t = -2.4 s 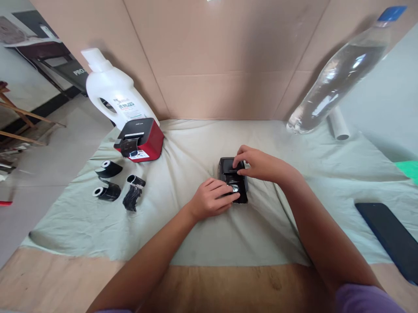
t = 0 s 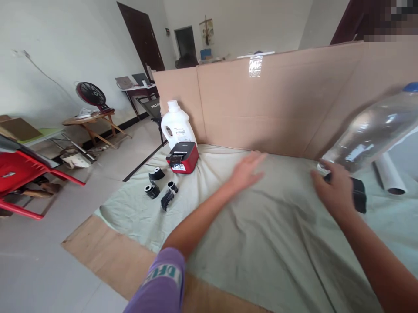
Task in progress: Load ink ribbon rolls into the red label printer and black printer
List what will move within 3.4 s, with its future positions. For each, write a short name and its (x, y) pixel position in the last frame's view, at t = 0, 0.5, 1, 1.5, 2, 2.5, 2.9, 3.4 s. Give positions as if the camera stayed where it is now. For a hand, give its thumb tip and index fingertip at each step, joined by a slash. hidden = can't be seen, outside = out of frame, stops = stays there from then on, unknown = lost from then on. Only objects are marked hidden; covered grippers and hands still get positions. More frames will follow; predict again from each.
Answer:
red label printer with black lid: (184, 158) (182, 158) (213, 154) (261, 191) (258, 192) stops
left hand: (260, 173)/(263, 156) (168, 156)/(172, 156) (199, 149)/(204, 147) (246, 196)/(243, 180) (240, 186)/(239, 171) (242, 188)/(241, 169) (240, 184)/(243, 173) (241, 186)/(243, 174)

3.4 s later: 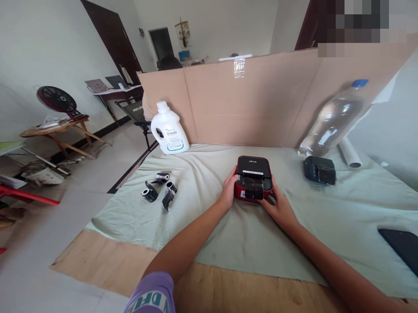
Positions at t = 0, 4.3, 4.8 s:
red label printer with black lid: (253, 180) (246, 175) (247, 175)
black ribbon roll with white core: (162, 177) (154, 177) (153, 180)
right hand: (259, 196)/(271, 173) (156, 177)/(153, 176) (154, 182)/(153, 180)

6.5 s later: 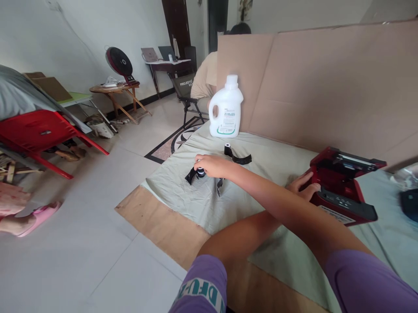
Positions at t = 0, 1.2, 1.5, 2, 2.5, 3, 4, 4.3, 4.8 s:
red label printer with black lid: hidden hidden (355, 200) (355, 200) (348, 199) (344, 200) (337, 196) (334, 196) (334, 197)
black ribbon roll with white core: (220, 183) (399, 181) (412, 174) (399, 197) (373, 197) (388, 203) hidden hidden hidden
right hand: (208, 169)/(196, 172) (349, 176)/(339, 161) (380, 179)/(367, 158) (357, 188)/(333, 174) (344, 186)/(331, 184) (384, 172)/(368, 172) (362, 198)/(362, 181) stops

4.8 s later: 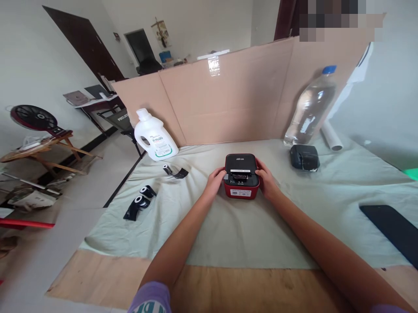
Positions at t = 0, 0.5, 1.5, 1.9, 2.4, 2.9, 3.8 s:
black ribbon roll with white core: (147, 192) (147, 192) (147, 192) (147, 192) (147, 192) (150, 189) (156, 184)
black ribbon roll with white core: (168, 170) (168, 170) (168, 170) (168, 170) (169, 170) (166, 169) (150, 199)
left hand: (226, 172)/(228, 169) (228, 169)/(227, 169) (228, 171)/(227, 167) (205, 161)/(206, 158) (169, 171)/(166, 163) (166, 174)/(161, 170) (157, 185)/(155, 181)

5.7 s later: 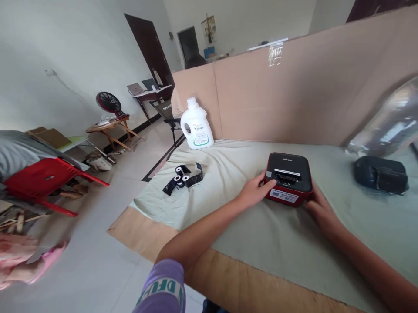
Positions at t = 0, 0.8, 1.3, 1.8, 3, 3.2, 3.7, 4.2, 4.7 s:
black portable printer: (380, 175) (380, 175) (380, 175) (371, 174) (280, 202) (284, 203) (285, 204) (283, 204) (283, 197)
red label printer with black lid: (288, 179) (202, 150) stops
left hand: (272, 181)/(271, 172) (193, 150)/(196, 150) (252, 193)/(259, 185) (276, 224)/(280, 208) (254, 203)/(263, 192) (252, 205)/(263, 193) (251, 205)/(263, 193) (257, 200)/(264, 193) (257, 201)/(264, 192)

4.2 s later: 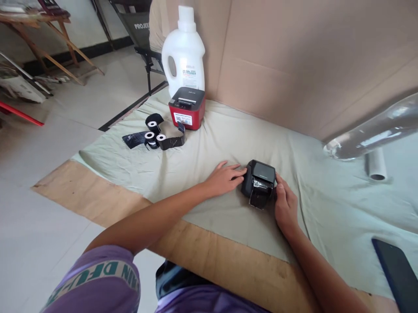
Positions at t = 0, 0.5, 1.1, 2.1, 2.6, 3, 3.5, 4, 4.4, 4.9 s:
black portable printer: (259, 182) (260, 177) (260, 175) (260, 172) (260, 177) (259, 181) (260, 179) (258, 178) (255, 183) (254, 183)
black ribbon roll with white core: (164, 142) (164, 142) (164, 142) (164, 142) (162, 139) (225, 143) (263, 171) (262, 175) hidden hidden
black ribbon roll with white core: hidden (263, 175) (263, 170) (202, 137) stops
right hand: (279, 183)/(273, 171) (276, 166)/(273, 159) (267, 168)/(265, 163) (201, 136)/(204, 133) (162, 144)/(159, 139) (229, 149)/(229, 138) (273, 172)/(266, 164) (276, 158)/(280, 147) (266, 178)/(263, 174) (261, 173)/(257, 160)

